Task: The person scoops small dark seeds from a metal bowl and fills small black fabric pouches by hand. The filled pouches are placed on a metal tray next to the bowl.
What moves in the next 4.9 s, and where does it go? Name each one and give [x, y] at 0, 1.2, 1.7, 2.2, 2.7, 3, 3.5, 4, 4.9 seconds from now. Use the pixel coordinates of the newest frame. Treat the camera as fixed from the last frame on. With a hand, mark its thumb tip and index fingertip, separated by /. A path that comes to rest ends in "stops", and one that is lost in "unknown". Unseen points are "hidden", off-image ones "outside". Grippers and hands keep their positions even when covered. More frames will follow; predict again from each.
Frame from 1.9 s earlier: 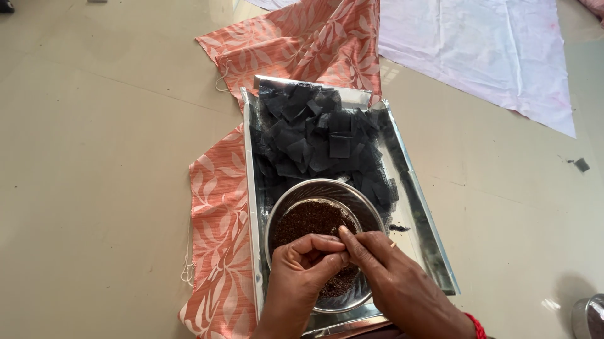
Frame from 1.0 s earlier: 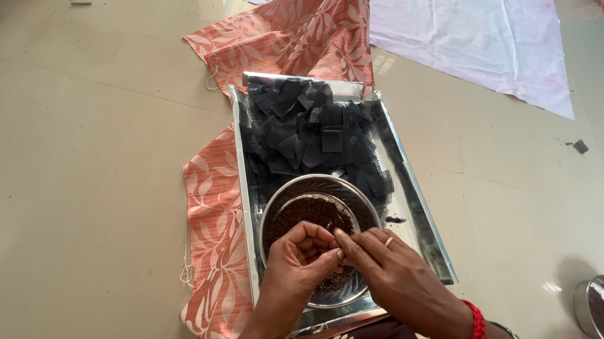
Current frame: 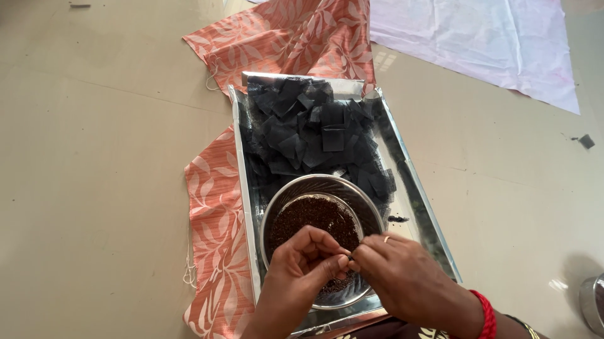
small black fabric pouch: [350, 256] [337, 261] [349, 260] [394, 246] [386, 245] [386, 245] hidden hidden hidden
small black fabric pouch: hidden hidden hidden hidden [380, 198] [390, 192] [343, 217] [329, 228] [330, 231]
left hand: [343, 260]/[337, 253] [334, 267]/[327, 256] [343, 270]/[338, 262] [344, 252]/[343, 232] [335, 258]/[335, 245] [337, 258]/[336, 249] [344, 220]/[341, 211] [324, 226]/[325, 227] [328, 240]/[336, 228]
right hand: [356, 273]/[361, 266] [346, 259]/[358, 275] [364, 269]/[368, 268] [407, 254]/[409, 245] [373, 209]/[381, 201] [389, 202]/[391, 205] [350, 225]/[345, 219] [346, 226]/[342, 217] [359, 238]/[349, 234]

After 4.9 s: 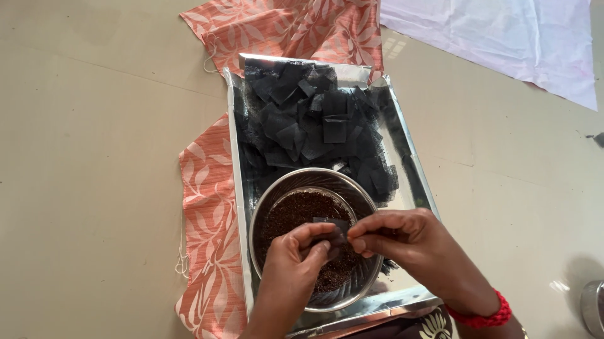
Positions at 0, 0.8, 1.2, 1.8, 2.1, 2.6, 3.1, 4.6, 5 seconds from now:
right hand: [361, 242]/[352, 236] [357, 242]/[342, 229] [357, 244]/[344, 229] [357, 241]/[346, 231] [358, 239]/[347, 229] [362, 251]/[355, 224] [345, 263]/[340, 230] [354, 248]/[353, 238] [349, 254]/[343, 239]

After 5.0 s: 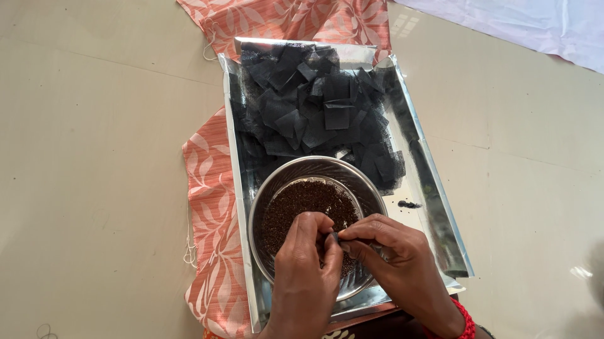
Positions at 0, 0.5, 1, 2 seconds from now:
small black fabric pouch: [334, 238] [341, 241] [349, 240] [358, 241]
left hand: [335, 239]/[328, 223] [331, 236]/[342, 225] [341, 243]/[347, 232] [348, 239]/[348, 234]
right hand: [348, 249]/[341, 234] [361, 241]/[356, 233] [360, 244]/[354, 236] [354, 267]/[341, 229]

